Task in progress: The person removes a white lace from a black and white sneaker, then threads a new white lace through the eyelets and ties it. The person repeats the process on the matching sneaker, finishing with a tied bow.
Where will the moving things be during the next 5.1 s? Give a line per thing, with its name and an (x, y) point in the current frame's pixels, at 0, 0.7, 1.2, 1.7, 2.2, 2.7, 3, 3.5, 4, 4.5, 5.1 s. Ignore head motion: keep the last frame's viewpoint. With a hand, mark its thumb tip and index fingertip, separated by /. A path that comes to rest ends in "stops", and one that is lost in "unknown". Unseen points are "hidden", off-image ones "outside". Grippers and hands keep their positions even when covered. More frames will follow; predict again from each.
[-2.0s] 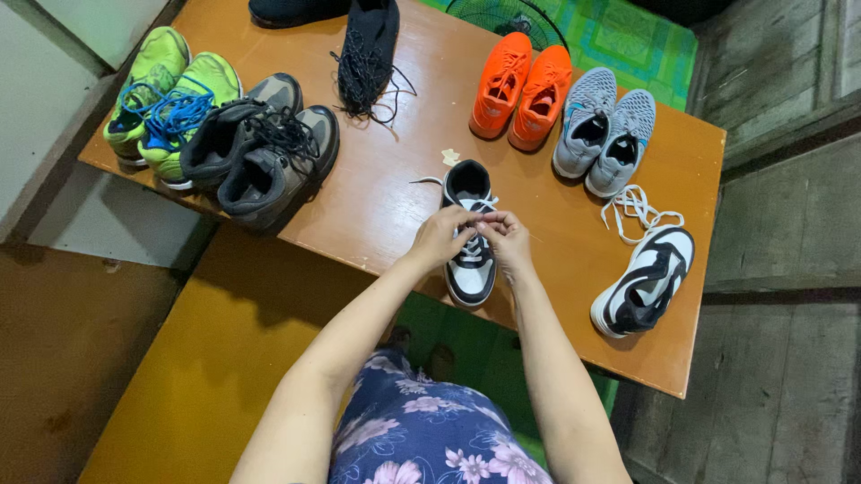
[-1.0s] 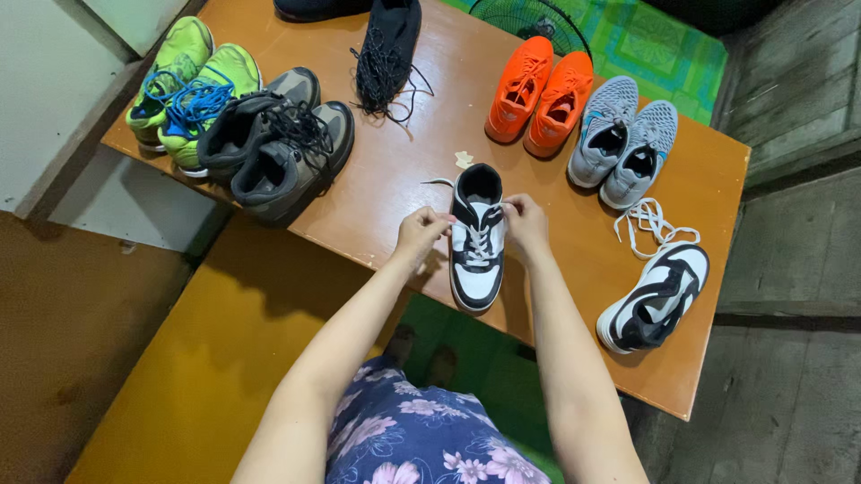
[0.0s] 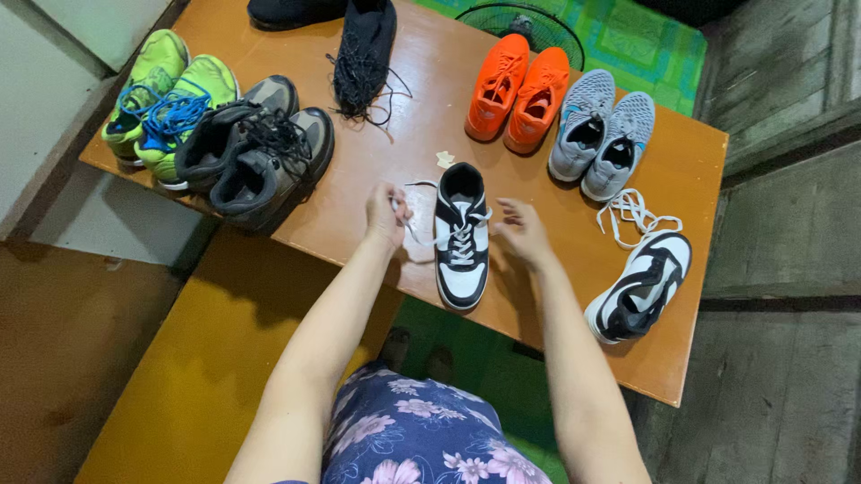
white shoelace: (459, 238) (477, 237) (473, 242) (474, 246) (468, 246) stops
left hand: (393, 179)/(396, 187) (457, 235)/(461, 220) (445, 204)/(447, 197) (476, 217)/(458, 221) (458, 224)/(457, 225) (457, 223)/(455, 224) (459, 223)/(457, 224) (464, 229)/(462, 223) (463, 228)/(460, 221) (464, 227)/(460, 224) (458, 221)/(455, 220)
right hand: (499, 228)/(504, 207) (539, 209)/(546, 214) (569, 224)/(566, 214) (551, 244)/(548, 228) (483, 218)/(481, 212) (470, 220)/(472, 217) stops

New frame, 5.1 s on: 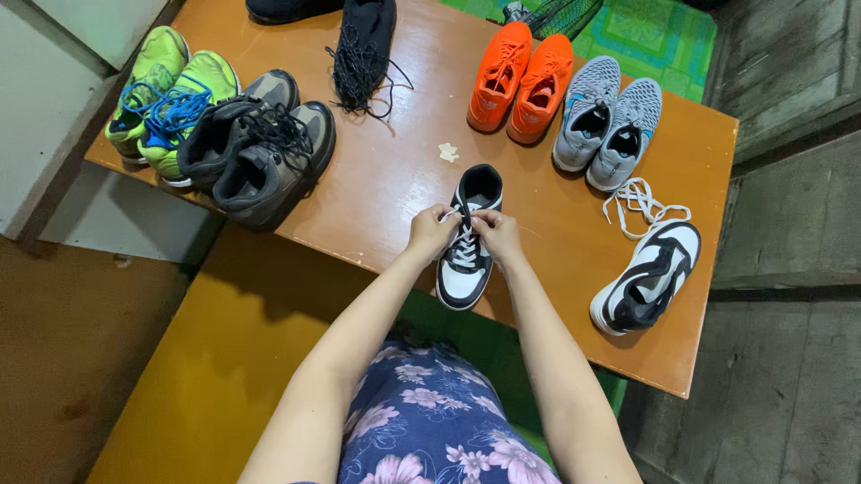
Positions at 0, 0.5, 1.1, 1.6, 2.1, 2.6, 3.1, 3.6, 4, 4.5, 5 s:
left hand: (458, 216)/(455, 215) (462, 216)/(467, 202) (467, 215)/(464, 205) (455, 220)/(445, 204) (457, 215)/(446, 195) (459, 214)/(450, 187) (468, 221)/(471, 217) (468, 222)/(470, 217) (464, 223)/(463, 214) (460, 224)/(450, 212) (461, 224)/(450, 213)
right hand: (473, 221)/(469, 217) (481, 215)/(476, 213) (485, 216)/(478, 212) (528, 218)/(535, 206) (459, 210)/(458, 212) (454, 208)/(457, 206) (535, 203)/(532, 206) (548, 209)/(548, 204) (500, 221)/(501, 215) (470, 221)/(472, 216) (467, 220)/(467, 214)

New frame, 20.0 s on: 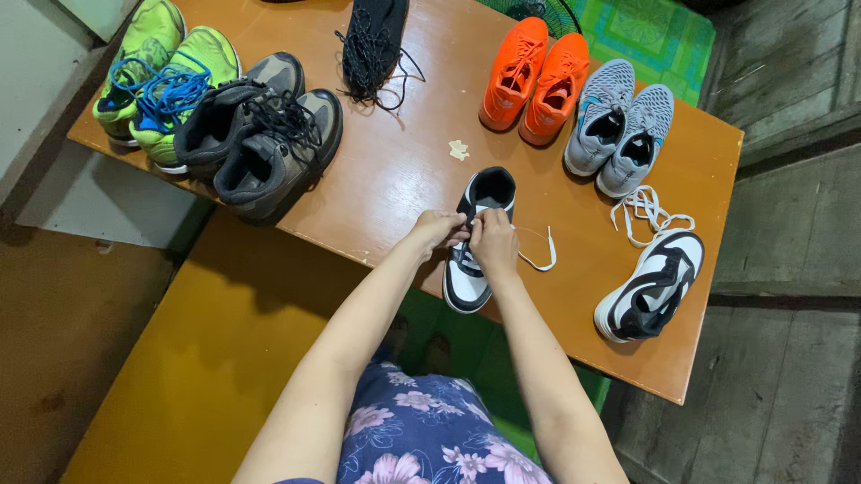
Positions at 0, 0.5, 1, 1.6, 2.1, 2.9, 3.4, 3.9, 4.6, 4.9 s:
white shoelace: (468, 250) (469, 245) (472, 244) (474, 243) (475, 240) (472, 243) (472, 243) (471, 245) (484, 236) (484, 240)
right hand: (476, 220)/(479, 220) (478, 221)/(479, 219) (481, 226)/(478, 224) (475, 224)/(475, 221) (475, 217)/(475, 217) (471, 217)/(472, 218) (472, 218)/(475, 216) (473, 226)/(473, 217) (553, 237)/(560, 229) (547, 238)/(557, 241)

